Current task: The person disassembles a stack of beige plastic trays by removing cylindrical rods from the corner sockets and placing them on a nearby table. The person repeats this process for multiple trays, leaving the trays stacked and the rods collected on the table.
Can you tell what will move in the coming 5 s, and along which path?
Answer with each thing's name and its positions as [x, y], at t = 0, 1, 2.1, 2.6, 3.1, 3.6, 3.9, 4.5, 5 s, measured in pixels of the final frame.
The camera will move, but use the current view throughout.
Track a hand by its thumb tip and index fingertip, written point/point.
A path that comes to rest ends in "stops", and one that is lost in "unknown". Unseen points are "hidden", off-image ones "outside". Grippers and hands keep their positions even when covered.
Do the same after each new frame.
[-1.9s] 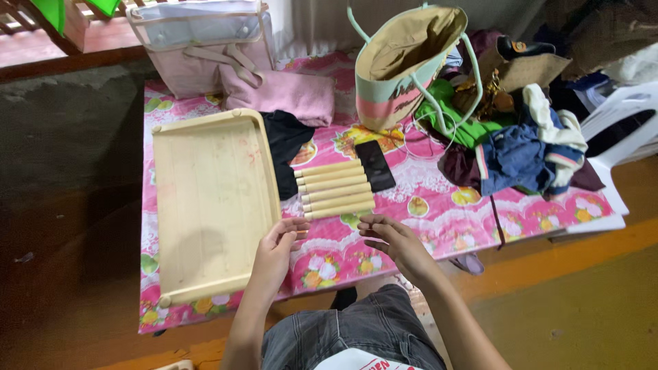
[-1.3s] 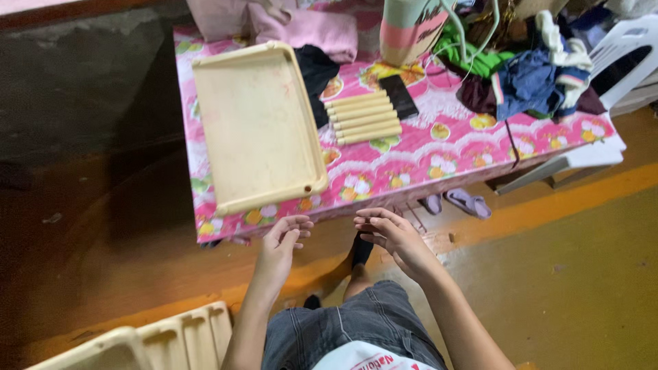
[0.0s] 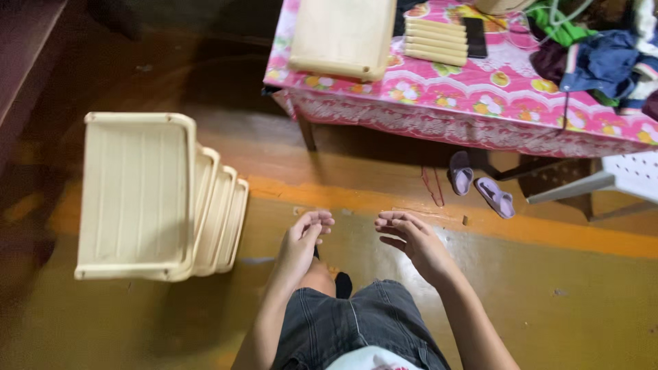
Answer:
left hand: [316, 224]/[328, 217] outside [38, 340]/[57, 324] [30, 278]/[51, 267] [74, 232]/[93, 224] [130, 204]/[144, 196] [134, 208]/[147, 198] [133, 215]/[147, 206] [103, 225]/[119, 216]
right hand: [398, 223]/[383, 218] [222, 366]/[211, 367] [64, 292]/[62, 294] [72, 251]/[69, 250] [139, 206]/[135, 206] [192, 158]/[186, 163] [192, 159]/[185, 165] [195, 162]/[189, 169] [164, 174]/[159, 180]

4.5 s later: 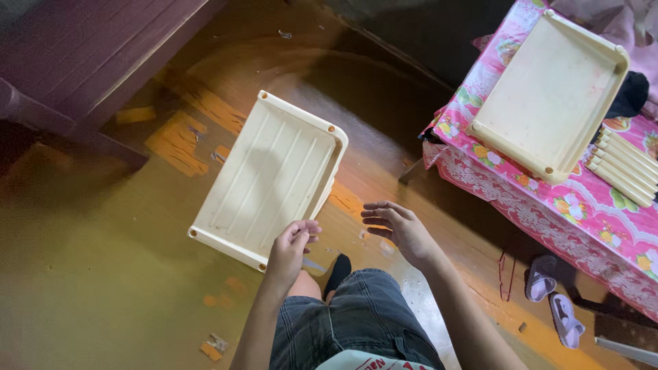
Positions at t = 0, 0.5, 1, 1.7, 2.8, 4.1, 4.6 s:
beige plastic tiered tray rack: [268, 182] [268, 182] [268, 182] [266, 183] [260, 175] [224, 170] [222, 171]
left hand: [305, 231]/[316, 225] [273, 225]/[285, 220] [256, 206]/[270, 205] [302, 171]/[310, 170] [309, 173]/[314, 169] [257, 192]/[266, 194] [260, 193]/[268, 193]
right hand: [382, 210]/[367, 208] [350, 208]/[337, 206] [316, 198]/[305, 195] [344, 152]/[348, 146] [330, 159]/[336, 158] [284, 195]/[288, 197] [277, 209]/[290, 196]

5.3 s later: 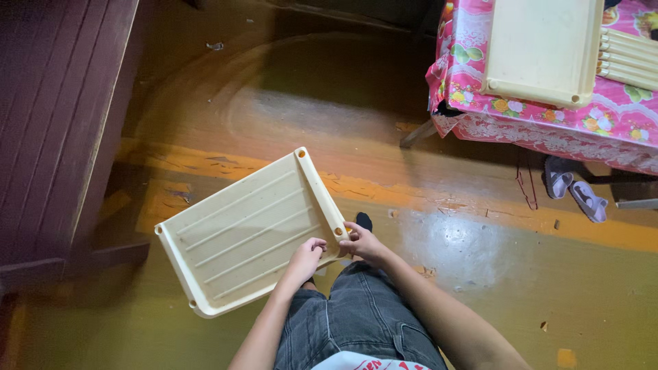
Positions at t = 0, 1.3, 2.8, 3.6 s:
beige plastic tiered tray rack: [253, 232] [263, 231] [257, 222] [256, 216]
left hand: [319, 248]/[324, 243] [332, 232]/[336, 229] [301, 257]/[305, 255] [317, 195]/[316, 183]
right hand: [342, 244]/[341, 224] [352, 216]/[347, 215] [331, 235]/[331, 229] [325, 201]/[327, 185]

